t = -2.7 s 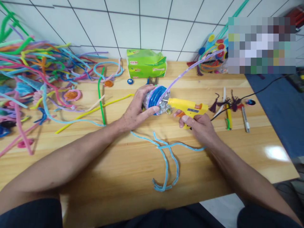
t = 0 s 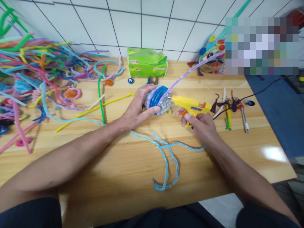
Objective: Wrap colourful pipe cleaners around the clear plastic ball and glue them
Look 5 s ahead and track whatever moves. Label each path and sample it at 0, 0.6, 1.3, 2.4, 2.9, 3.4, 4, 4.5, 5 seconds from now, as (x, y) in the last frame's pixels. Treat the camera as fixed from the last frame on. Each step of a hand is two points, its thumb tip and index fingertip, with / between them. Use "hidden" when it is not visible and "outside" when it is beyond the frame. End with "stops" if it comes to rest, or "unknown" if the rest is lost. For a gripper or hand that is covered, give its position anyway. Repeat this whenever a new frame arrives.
yellow hot glue gun: (192, 106) (202, 82) (193, 82) stops
lilac pipe cleaner: (186, 73) (184, 75) (177, 81) (185, 81) (185, 81) (185, 81) (187, 82) stops
right hand: (181, 114)/(180, 116) (194, 87)/(196, 87) (176, 102)/(181, 100) (159, 96)/(168, 97) (161, 97)/(168, 97) (164, 96)/(169, 97) (162, 96)/(168, 97) (163, 97)/(168, 98) (160, 98)/(168, 98)

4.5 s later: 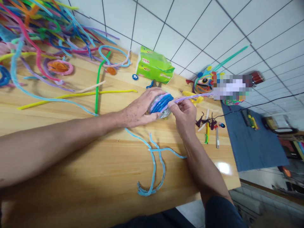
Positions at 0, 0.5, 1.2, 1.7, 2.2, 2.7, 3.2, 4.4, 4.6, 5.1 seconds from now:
lilac pipe cleaner: (192, 97) (193, 97) (193, 100) (194, 100) (194, 101) (194, 101) (194, 101) (195, 100) (195, 100) (200, 95)
left hand: (160, 117)/(168, 96) (161, 115)/(167, 96) (161, 112)/(166, 95) (160, 113)/(168, 96) (162, 113)/(166, 95) (161, 109)/(166, 95) (159, 115)/(168, 94) (160, 122)/(169, 94) (160, 124)/(169, 94) (158, 121)/(167, 104)

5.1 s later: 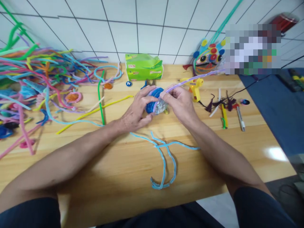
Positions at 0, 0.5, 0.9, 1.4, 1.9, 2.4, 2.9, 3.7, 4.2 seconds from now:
lilac pipe cleaner: (191, 79) (189, 79) (185, 75) (169, 78) (172, 75) (170, 77) (170, 74) (169, 78) (169, 78)
right hand: (159, 94)/(163, 95) (157, 93)/(163, 97) (157, 90)/(165, 97) (153, 105)/(159, 93) (158, 105)/(160, 93) (158, 104)/(160, 93) (157, 105)/(159, 94) (159, 101)/(164, 95) (159, 102)/(163, 95)

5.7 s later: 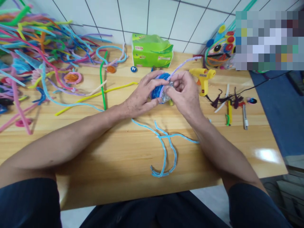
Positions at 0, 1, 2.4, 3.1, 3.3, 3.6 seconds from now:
clear plastic ball wrapped in blue pipe cleaners: (162, 88) (163, 91) (159, 92) (159, 95) stops
lilac pipe cleaner: (182, 65) (192, 72) (193, 70) (194, 73) (196, 75) (197, 76)
left hand: (163, 104)/(169, 84) (161, 106)/(169, 87) (163, 98)/(165, 75) (163, 99)/(164, 81) stops
right hand: (161, 87)/(169, 81) (165, 79)/(172, 83) (163, 90)/(169, 85) (164, 90)/(168, 88) stops

